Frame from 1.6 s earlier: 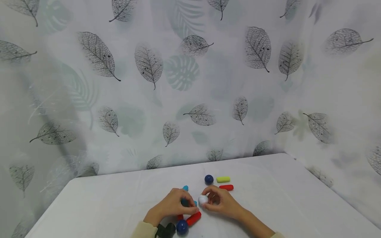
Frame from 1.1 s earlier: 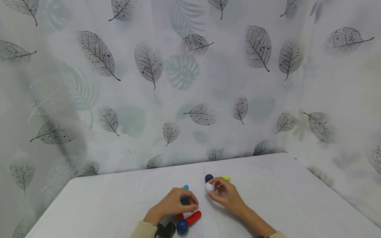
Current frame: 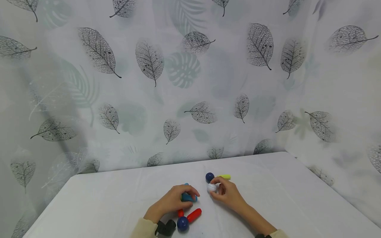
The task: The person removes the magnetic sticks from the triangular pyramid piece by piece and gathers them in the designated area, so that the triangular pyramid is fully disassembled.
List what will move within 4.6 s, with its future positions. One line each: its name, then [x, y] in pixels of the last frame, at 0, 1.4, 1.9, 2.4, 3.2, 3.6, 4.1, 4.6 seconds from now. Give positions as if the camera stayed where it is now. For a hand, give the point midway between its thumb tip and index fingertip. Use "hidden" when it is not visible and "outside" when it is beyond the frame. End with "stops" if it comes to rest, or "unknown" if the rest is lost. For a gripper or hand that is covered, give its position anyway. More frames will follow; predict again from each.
light blue magnetic stick: [186, 185] [186, 186] [185, 188] [184, 190] [187, 195] [192, 202] [195, 207] [196, 207]
light blue magnetic stick: [189, 198] [189, 197] [188, 198] [188, 199] [188, 206] [192, 214] [193, 220] [192, 222]
red magnetic stick: [194, 216] [194, 215] [191, 216] [191, 217] [182, 225] [185, 235] outside outside
red magnetic stick: [181, 213] [180, 212] [178, 213] [177, 213] [172, 213] [175, 220] [175, 225] [175, 227]
dark blue ball: [183, 223] [183, 223] [179, 224] [178, 224] [167, 227] [169, 234] [168, 237] [168, 237]
lime green ball: hidden [180, 196] [178, 196] [175, 197] [176, 198] [180, 204] [182, 208] [182, 210]
left hand: [198, 201] [193, 200] [192, 199] [184, 196] [180, 197] [184, 203] [186, 208] [187, 209]
right hand: [212, 189] [213, 188] [212, 189] [210, 192] [203, 203] [198, 204] [197, 208] [198, 209]

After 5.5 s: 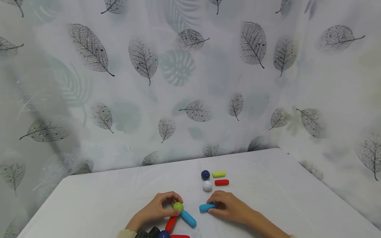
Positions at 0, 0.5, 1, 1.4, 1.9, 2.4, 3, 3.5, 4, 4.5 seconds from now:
light blue magnetic stick: [208, 208] [215, 204] [223, 196] [226, 194] [226, 191] stops
light blue magnetic stick: [189, 219] [188, 219] [189, 219] [189, 219] [190, 213] [189, 211] [189, 210] [193, 206] [197, 208] [204, 211]
red magnetic stick: [180, 236] [180, 236] [181, 236] [182, 234] [184, 233] [190, 230] [190, 230] [193, 232] [197, 233] hidden
red magnetic stick: [171, 223] [172, 224] [172, 224] [172, 224] [174, 219] [176, 222] [176, 224] [179, 224] [182, 226] [189, 228]
dark blue ball: [164, 235] [165, 234] [165, 234] [165, 232] [168, 232] [176, 234] [175, 234] [178, 234] [182, 235] hidden
lime green ball: [178, 208] [178, 208] [179, 207] [178, 208] [179, 204] [176, 205] [175, 206] [179, 207] [182, 208] [190, 212]
left hand: [183, 207] [183, 206] [183, 206] [184, 206] [183, 203] [183, 204] [187, 210] [191, 208] [194, 209] [202, 212]
right hand: [209, 209] [217, 204] [224, 197] [227, 195] [229, 192] [229, 192] [228, 191] [227, 194] [227, 192] [216, 202]

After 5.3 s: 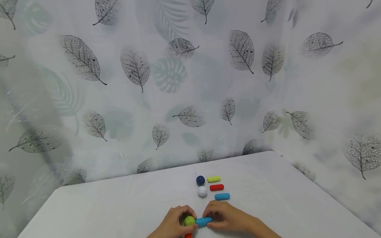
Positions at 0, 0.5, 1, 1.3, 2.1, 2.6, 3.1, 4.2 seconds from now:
light blue magnetic stick: [204, 221] [207, 222] [217, 218] [220, 214] [226, 206] stops
red magnetic stick: [189, 235] [187, 236] [187, 235] [187, 235] [187, 233] [185, 227] [185, 232] [189, 229]
lime green ball: [189, 221] [189, 221] [189, 221] [190, 221] [188, 218] [184, 210] [188, 217] [188, 211]
left hand: [199, 222] [199, 221] [199, 221] [198, 219] [196, 217] [190, 206] [195, 235] [195, 237]
right hand: [206, 222] [210, 222] [219, 219] [222, 214] [228, 205] [224, 204] [208, 228] [206, 237]

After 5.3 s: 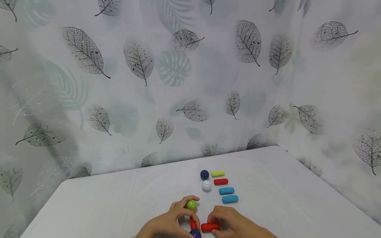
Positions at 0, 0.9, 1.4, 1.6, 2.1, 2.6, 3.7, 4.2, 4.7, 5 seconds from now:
red magnetic stick: [210, 227] [220, 224] [231, 216] [233, 213] [234, 210] [234, 209] hidden [236, 208] stops
red magnetic stick: [193, 223] [193, 223] [193, 224] [193, 224] [193, 224] [191, 222] [203, 224] stops
dark blue ball: [195, 234] [195, 234] [195, 234] [195, 234] [195, 234] [191, 234] [217, 230] [216, 230] [217, 230] [216, 226]
lime green ball: [191, 206] [192, 206] [192, 207] [191, 207] [191, 206] [191, 206] [189, 216] stops
left hand: [199, 230] [200, 231] [200, 231] [200, 230] [200, 231] [195, 219] [199, 218] [204, 223] stops
right hand: [210, 229] [221, 225] [233, 218] [235, 215] [236, 212] [234, 210] [218, 226] [213, 230] [216, 235] [215, 231]

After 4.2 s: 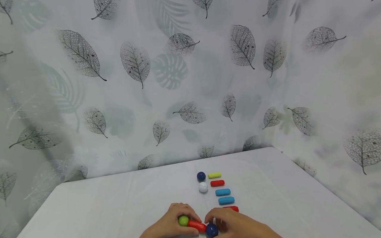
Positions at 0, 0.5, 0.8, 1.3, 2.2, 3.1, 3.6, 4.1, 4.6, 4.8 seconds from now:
red magnetic stick: [197, 226] [197, 225] [197, 224] [196, 224] [196, 224] [196, 224] [198, 227] [196, 220] [192, 217] [192, 220]
dark blue ball: [212, 231] [213, 231] [212, 227] [209, 212] [206, 198] [205, 201] [201, 202] stops
lime green ball: [183, 221] [184, 220] [184, 220] [183, 220] [182, 219] [183, 220] [183, 224] [188, 232] [199, 229] [199, 232]
left hand: [201, 224] [201, 225] [200, 222] [199, 222] [199, 223] [199, 223] [200, 225] [198, 219] [195, 214] [195, 216]
right hand: [210, 231] [212, 236] [211, 232] [207, 213] [205, 199] [204, 200] [204, 203] [202, 210] [201, 226] [202, 230]

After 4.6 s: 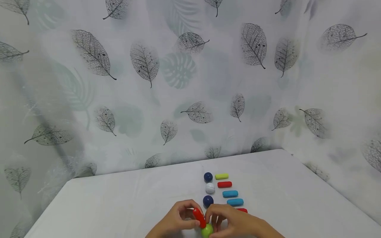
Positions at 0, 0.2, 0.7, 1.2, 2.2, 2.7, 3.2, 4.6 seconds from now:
red magnetic stick: [199, 218] [200, 221] [198, 223] [198, 227] [197, 226] [198, 226] [201, 220] [227, 231]
lime green ball: [207, 231] [207, 233] [211, 233] [214, 232] [218, 217] stops
left hand: [202, 215] [203, 217] [206, 224] [207, 226] [205, 227] [205, 226] [206, 219] [205, 218]
right hand: [209, 228] [210, 232] [210, 236] [211, 236] [217, 219] [216, 215] [212, 217] [234, 233]

